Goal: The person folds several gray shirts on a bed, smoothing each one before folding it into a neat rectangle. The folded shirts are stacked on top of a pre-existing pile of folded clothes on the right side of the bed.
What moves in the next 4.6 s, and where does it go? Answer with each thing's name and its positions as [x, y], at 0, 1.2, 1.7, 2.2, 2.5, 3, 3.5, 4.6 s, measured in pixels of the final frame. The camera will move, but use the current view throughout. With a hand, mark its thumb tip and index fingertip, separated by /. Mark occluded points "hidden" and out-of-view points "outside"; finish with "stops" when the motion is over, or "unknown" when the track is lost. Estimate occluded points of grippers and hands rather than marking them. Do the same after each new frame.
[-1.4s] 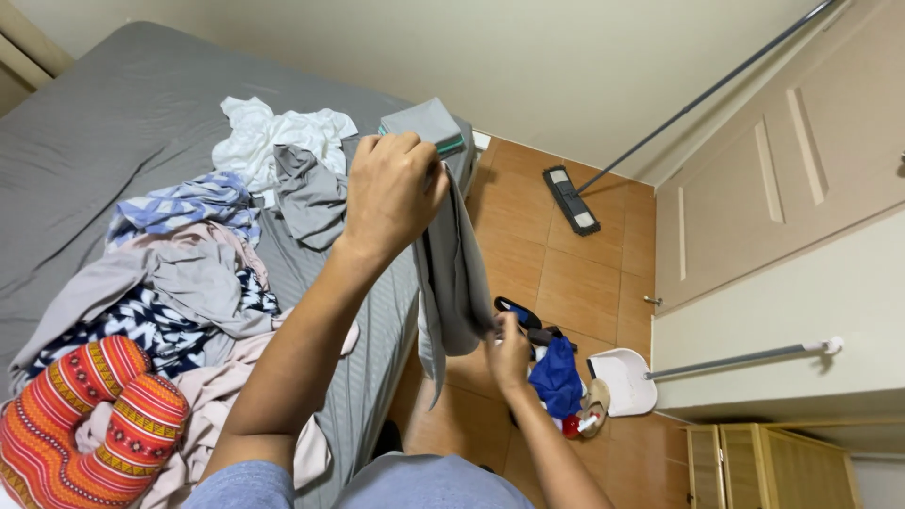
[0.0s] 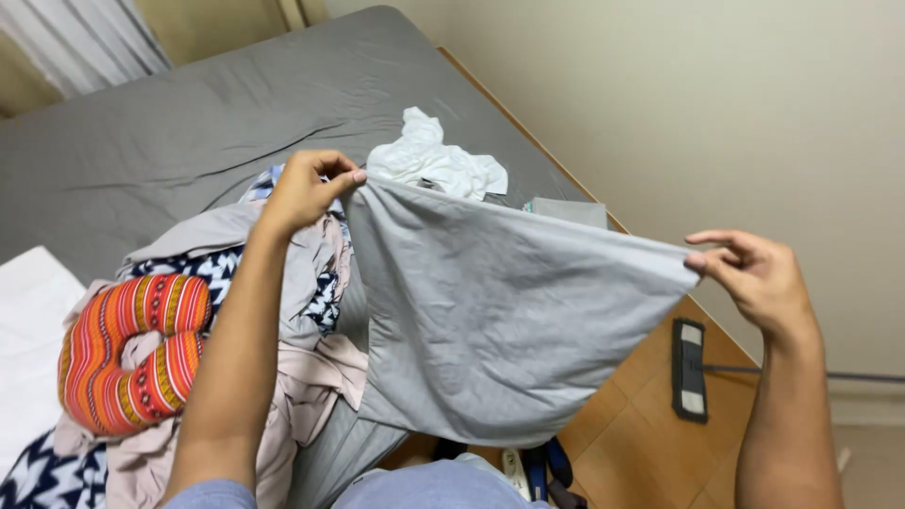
light gray striped cloth: [495, 311] [434, 296] [417, 353] [414, 323] [446, 309] [425, 347] [442, 337] [456, 326]
left hand: [358, 176]/[355, 176] [316, 387]/[313, 381] [314, 464]/[310, 458] [309, 386]/[308, 383] [318, 342]/[319, 339] [304, 386]/[302, 388] [366, 324]/[365, 327] [397, 287]/[395, 291]
right hand: [696, 257]/[691, 241] [565, 417]/[565, 411] [513, 482]/[516, 477] [565, 420]/[562, 416] [685, 342]/[687, 339] [612, 428]/[607, 420] [584, 356]/[581, 358] [516, 299]/[515, 300]

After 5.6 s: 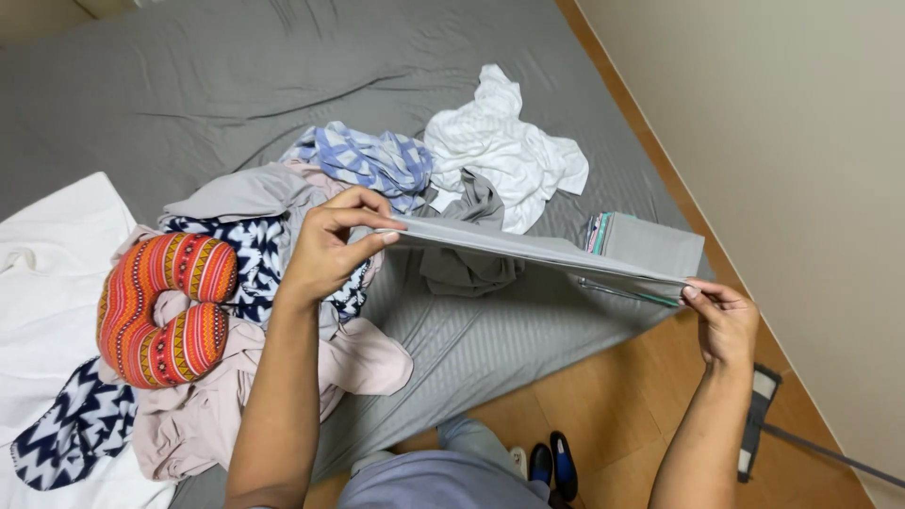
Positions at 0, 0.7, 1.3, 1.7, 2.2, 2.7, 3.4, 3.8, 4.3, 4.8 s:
light gray striped cloth: [537, 254] [465, 369] [263, 457] outside outside outside [449, 341] [467, 272] [457, 264] [441, 334]
left hand: [392, 239]/[398, 225] [291, 293]/[292, 278] [463, 498]/[484, 481] outside outside [416, 428]/[404, 417] [349, 239]/[347, 232] [385, 185]/[391, 165] [345, 268]/[350, 254] [363, 386]/[366, 382]
right hand: [688, 292]/[690, 282] [713, 385]/[718, 376] [477, 465]/[483, 442] outside outside outside [657, 374]/[659, 361] [632, 266]/[633, 259] [624, 347]/[626, 337] [498, 437]/[499, 435]

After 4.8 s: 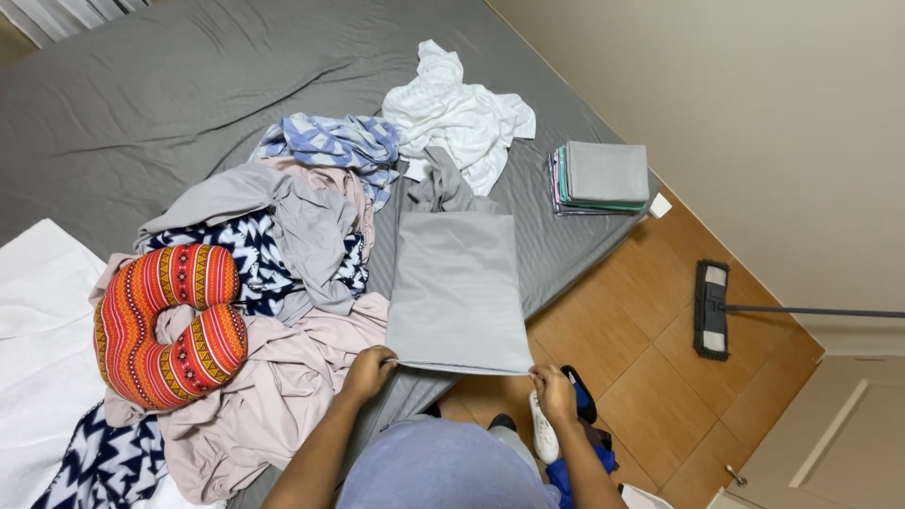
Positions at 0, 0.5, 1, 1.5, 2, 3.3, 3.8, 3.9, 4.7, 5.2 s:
light gray striped cloth: [457, 294] [452, 329] [455, 293] [455, 275] [456, 320] [460, 331] [441, 351] [443, 347] [450, 337] [449, 299]
left hand: [395, 361]/[395, 357] [384, 398]/[384, 394] [397, 303]/[396, 303] [401, 261]/[400, 267] [421, 351]/[412, 354] [507, 268]/[503, 254] [388, 407]/[374, 409] [386, 416]/[383, 422] [379, 413]/[385, 405] [388, 303]/[389, 311]
right hand: [533, 373]/[532, 372] [527, 416]/[525, 414] [538, 332]/[538, 327] [526, 281]/[526, 281] [536, 394]/[534, 391] [505, 448]/[505, 444] [514, 450]/[513, 448] [516, 445]/[516, 443] [523, 435]/[520, 426] [529, 316]/[530, 316]

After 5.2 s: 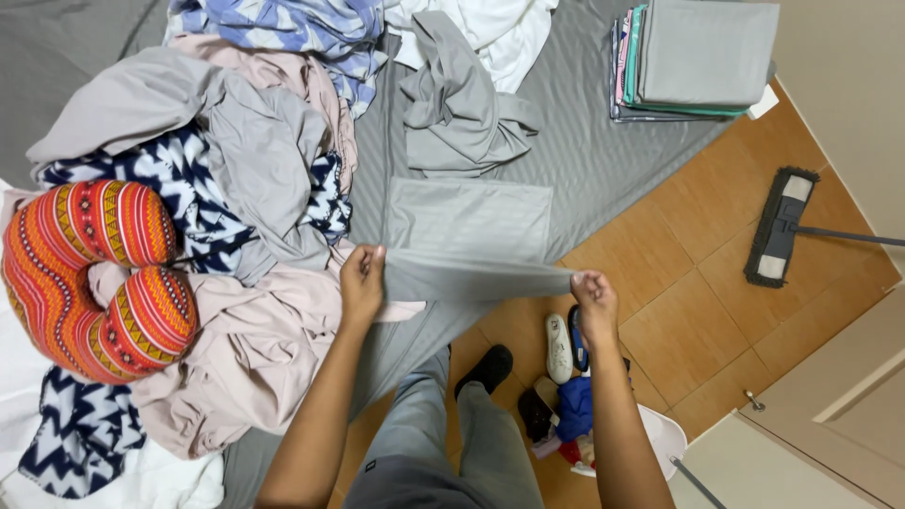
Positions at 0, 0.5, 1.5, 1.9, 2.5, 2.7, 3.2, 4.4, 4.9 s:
light gray striped cloth: [470, 247] [478, 224] [472, 230] [476, 236] [467, 245] [473, 256] [464, 244] [464, 449] [478, 442]
left hand: [386, 253]/[388, 261] [403, 168]/[397, 176] [400, 271]/[398, 268] [399, 213]/[387, 206] [380, 261]/[381, 245] [389, 273]/[390, 260] [351, 333]/[351, 319] [294, 333]/[297, 326] [294, 507]/[290, 480]
right hand: [576, 276]/[576, 274] [559, 191]/[565, 196] [554, 186]/[559, 188] [554, 189]/[560, 191] [568, 260]/[573, 255] [571, 291]/[574, 286] [561, 280]/[565, 276] [697, 422]/[707, 413] outside

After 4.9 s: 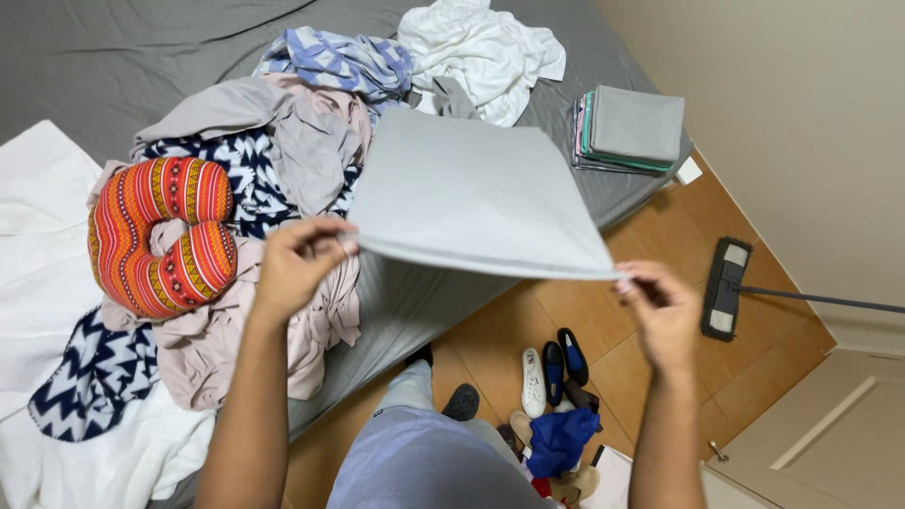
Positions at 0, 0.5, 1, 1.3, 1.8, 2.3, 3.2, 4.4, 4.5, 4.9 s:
light gray striped cloth: [474, 195] [456, 283] [454, 239] [455, 236] [451, 224] [456, 244] [457, 238] [437, 237] stops
left hand: [350, 246]/[350, 229] [384, 359]/[382, 355] [386, 241]/[384, 243] [397, 197]/[395, 200] [410, 208]/[392, 200] [433, 252]/[417, 231] [482, 263]/[466, 227] [435, 282]/[441, 287] [439, 284]/[445, 289] [425, 259]/[418, 261]
right hand: [621, 283]/[623, 272] [529, 365]/[531, 359] [529, 260]/[534, 261] [518, 223]/[522, 225] [492, 210]/[501, 199] [462, 237]/[471, 216] [506, 269]/[507, 265] [437, 210]/[433, 198] [434, 209]/[431, 200] [424, 209]/[418, 199]

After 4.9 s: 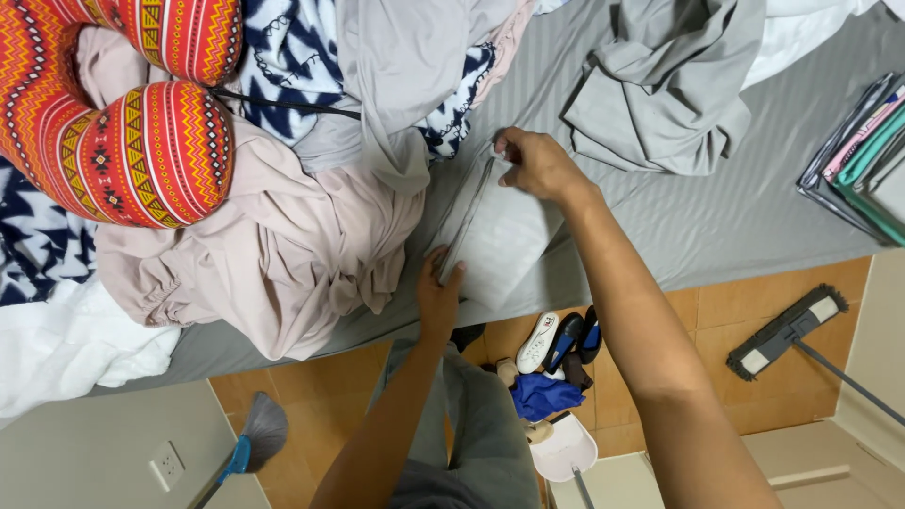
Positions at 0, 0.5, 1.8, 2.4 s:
left hand: [460, 262]/[448, 246] [448, 240]/[441, 232] [490, 214]/[490, 176] [537, 223]/[548, 174]
right hand: [501, 184]/[501, 156] [506, 160]/[511, 137] [498, 234]/[522, 202] [499, 278]/[527, 266]

